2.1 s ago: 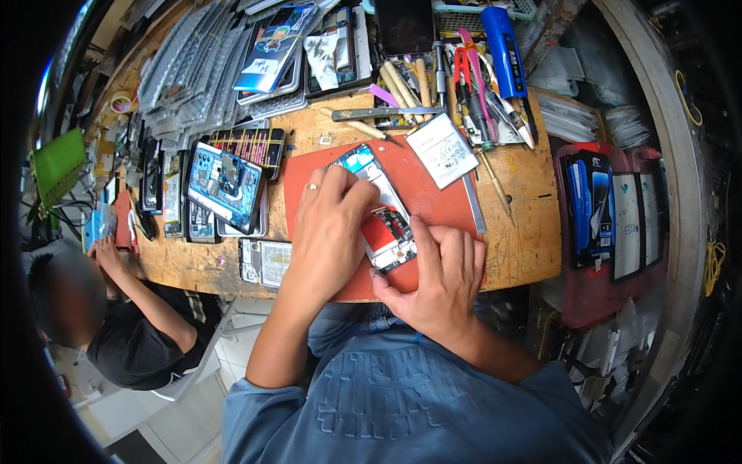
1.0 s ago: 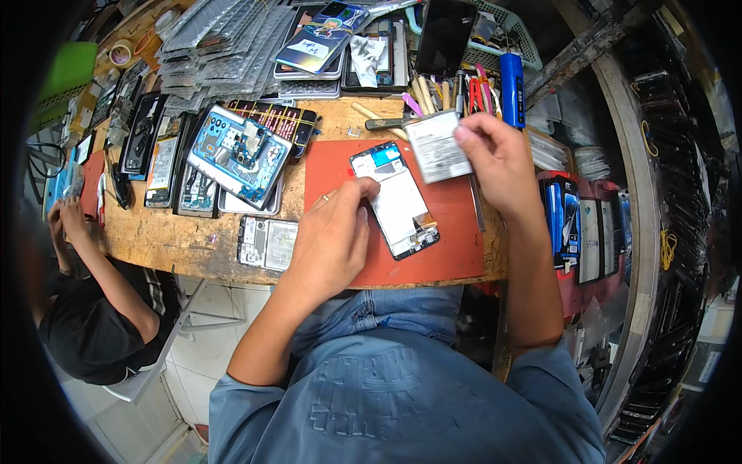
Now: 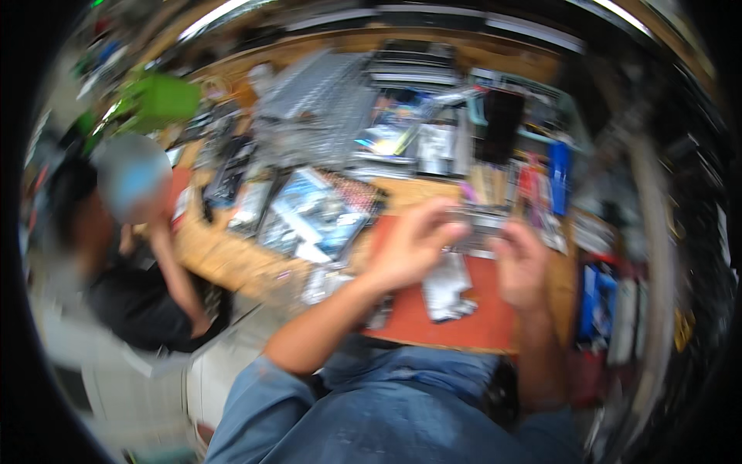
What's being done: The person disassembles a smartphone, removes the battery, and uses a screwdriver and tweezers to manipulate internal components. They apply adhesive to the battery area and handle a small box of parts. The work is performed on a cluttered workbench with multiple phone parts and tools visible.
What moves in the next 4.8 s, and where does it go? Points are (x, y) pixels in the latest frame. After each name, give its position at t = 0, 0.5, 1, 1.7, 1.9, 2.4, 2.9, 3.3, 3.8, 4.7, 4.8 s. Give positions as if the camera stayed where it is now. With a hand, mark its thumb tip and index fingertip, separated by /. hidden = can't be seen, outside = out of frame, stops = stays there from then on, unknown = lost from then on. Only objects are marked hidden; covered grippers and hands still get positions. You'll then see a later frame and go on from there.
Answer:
phone chassis with orange flex cable: (446, 282) (446, 282) (446, 282) (446, 282) (446, 282) (446, 282) (440, 276) (442, 277) (440, 272) (455, 250) (456, 250)
silver phone battery: (478, 230) (471, 229) (445, 273) (445, 277) (445, 281) (443, 284) (444, 284) (445, 284) (441, 279) (450, 269) (450, 268)
small blue protective film: (439, 234) (439, 234) (439, 234) (439, 234) (439, 234) (439, 234) (439, 234) (439, 234) (432, 232) (474, 212) (474, 211)
left hand: (462, 230)/(465, 215) (417, 242)/(422, 227) (426, 262)/(424, 253) (432, 262)/(430, 258) (431, 265)/(426, 262) (404, 272)/(411, 261) (417, 320)/(428, 289) (412, 323)/(425, 296) (404, 307)/(418, 291) (442, 270)/(439, 271) (442, 269)/(439, 271)
right hand: (488, 242)/(488, 232) (484, 232)/(484, 208) (454, 270)/(452, 255) (450, 261)/(451, 250) (449, 264)/(452, 255) (451, 264)/(455, 254) (458, 264)/(458, 251) (476, 251)/(473, 238) (447, 267)/(444, 261) (467, 248)/(449, 244) (467, 247)/(450, 243)

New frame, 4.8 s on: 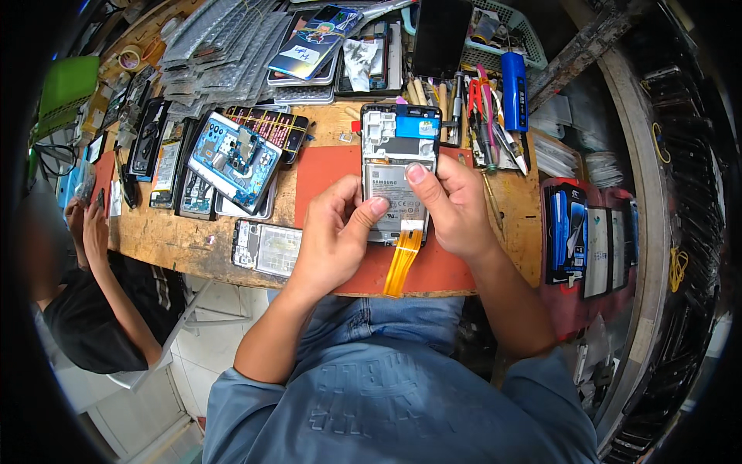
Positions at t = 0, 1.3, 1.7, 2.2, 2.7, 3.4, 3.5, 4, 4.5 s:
phone chassis with orange flex cable: (399, 174) (395, 184) (403, 190) (395, 198) stops
bare gray phone frame: (274, 249) (274, 249) (274, 249) (274, 249) (324, 259) (351, 264) (357, 265) (378, 282) (361, 273)
small blue protective film: (417, 125) (410, 125) (414, 134) (384, 157) stops
left hand: (385, 200)/(383, 202) (382, 173)/(389, 168) (288, 172)/(293, 164) (227, 258)/(228, 238) (278, 253)/(276, 231) (335, 292)/(320, 219) (343, 292)/(332, 223) (382, 299)/(392, 228) (341, 292)/(344, 220)
right hand: (412, 170)/(391, 167) (414, 172)/(387, 172) (420, 164)/(408, 188) (415, 245)/(419, 212) (372, 310)/(375, 265) (482, 140)/(486, 137) (464, 123)/(465, 117) (472, 127)/(476, 111) (511, 136)/(515, 132)

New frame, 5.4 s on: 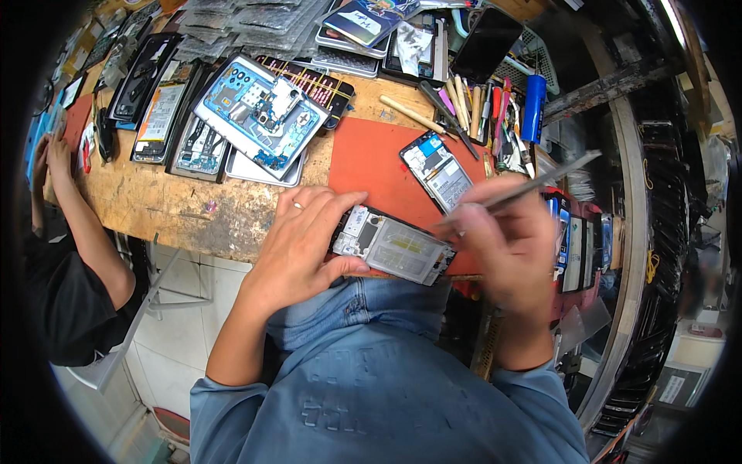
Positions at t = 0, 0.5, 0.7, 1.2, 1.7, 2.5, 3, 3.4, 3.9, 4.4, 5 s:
phone chassis with orange flex cable: (441, 176) (441, 176) (441, 176) (441, 176) (441, 176) (441, 176) (441, 176) (441, 176) (441, 176) (441, 176) (457, 195)
metal tweezers: (522, 189) (435, 158) (406, 173) (384, 142) (370, 143) (370, 147) (388, 150) (423, 199) (479, 197) (559, 225) (537, 234)
left hand: (362, 268)/(363, 193) (363, 260)/(364, 192) (363, 258)/(364, 192) (364, 257)/(364, 193) (365, 261)/(364, 193) (365, 263)/(363, 195) (365, 263)/(362, 194) (364, 265)/(365, 192) (392, 229)/(397, 218) (420, 146)/(419, 141) (419, 147)/(421, 140)
right hand: (468, 202)/(470, 193) (393, 190)/(402, 188) (378, 199)/(390, 192) (376, 173)/(390, 180) (362, 174)/(383, 183) (360, 179)/(381, 188) (369, 190)/(380, 192) (384, 223)/(394, 214) (440, 197)/(432, 198) (567, 216)/(550, 216) (535, 225)/(523, 226)

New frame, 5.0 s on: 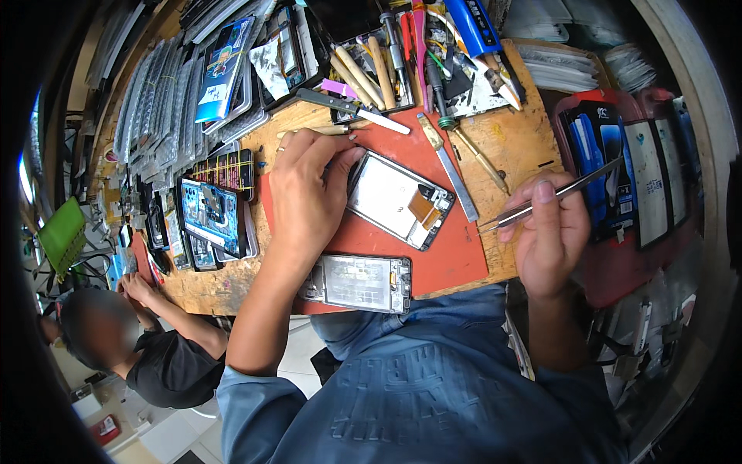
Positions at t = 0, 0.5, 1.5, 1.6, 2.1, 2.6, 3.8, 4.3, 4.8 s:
phone chassis with orange flex cable: (392, 198) (394, 194) (392, 195) (389, 196) (372, 196) (351, 196) (364, 192) stops
metal tweezers: (552, 196) (553, 198) (552, 198) (554, 196) (440, 154) (441, 188) (443, 168) (443, 156) (426, 134)
left hand: (348, 153)/(346, 144) (347, 167)/(353, 151) (342, 161)/(344, 149) (342, 161)/(344, 150) (356, 164)/(356, 152) (362, 166)/(361, 154) (351, 186)/(358, 158) stops
right hand: (543, 185)/(527, 191) (541, 188)/(525, 193) (534, 191)/(521, 194) (532, 187)/(523, 186) (403, 160)/(398, 151) (403, 177)/(395, 168) (403, 164)/(401, 159) (398, 156)/(397, 152) (380, 151)/(386, 147)

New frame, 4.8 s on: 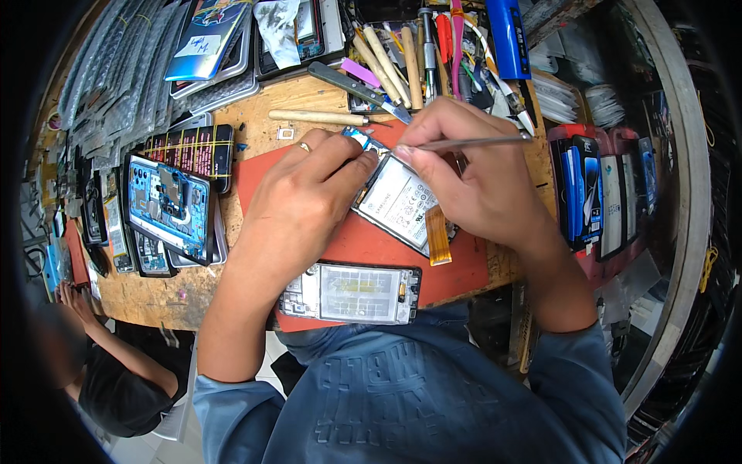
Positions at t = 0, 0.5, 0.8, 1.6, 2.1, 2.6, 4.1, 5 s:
bare gray phone frame: (350, 292) (350, 292) (350, 292) (326, 288) (314, 288) (338, 277) (346, 285) (346, 285)
metal tweezers: (461, 144) (472, 87) (496, 73) (356, 268) (339, 285) (288, 186) outside (472, 32)
left hand: (352, 188)/(367, 160) (355, 182)/(368, 163) (341, 169)/(355, 145) (326, 307)/(258, 223) (325, 305)/(256, 236) (333, 304)/(253, 226) (315, 160)/(313, 154) (319, 137)/(322, 136)
right hand: (406, 151)/(415, 149) (406, 96)/(416, 96) (440, 74)/(444, 56) (310, 274)/(323, 257) (289, 279)/(295, 272) (264, 217)/(278, 213) outside (416, 32)/(439, 29)

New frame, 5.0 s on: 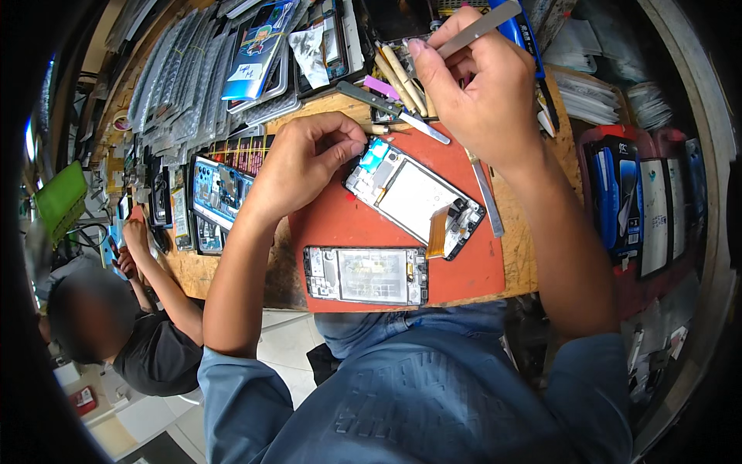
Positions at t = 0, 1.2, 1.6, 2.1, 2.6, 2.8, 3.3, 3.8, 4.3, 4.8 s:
metal tweezers: (461, 39) (454, 41) (427, 59) (419, 70) (413, 73) (403, 81) (419, 73) (533, 10) (556, 10) (620, 74)
small blue protective film: (374, 154) (374, 154) (374, 154) (374, 154) (374, 154) (373, 161) (381, 159) (441, 46) (491, 56) hidden
left hand: (353, 147)/(356, 146) (325, 171)/(358, 152) (338, 167)/(365, 147) (334, 176)/(362, 148) (329, 183)/(356, 156) (331, 182)/(355, 159) (331, 173)/(350, 155) (334, 185)/(355, 167) (307, 279)/(297, 237) (350, 309)/(319, 256)
right hand: (410, 49)/(430, 42) (409, 54)/(426, 53) (384, 80)/(399, 83) (384, 85)/(396, 90) (377, 88)/(386, 93) (366, 99)/(379, 103) (381, 96)/(396, 100) outside/(472, 7) outside (616, 70)/(607, 38)

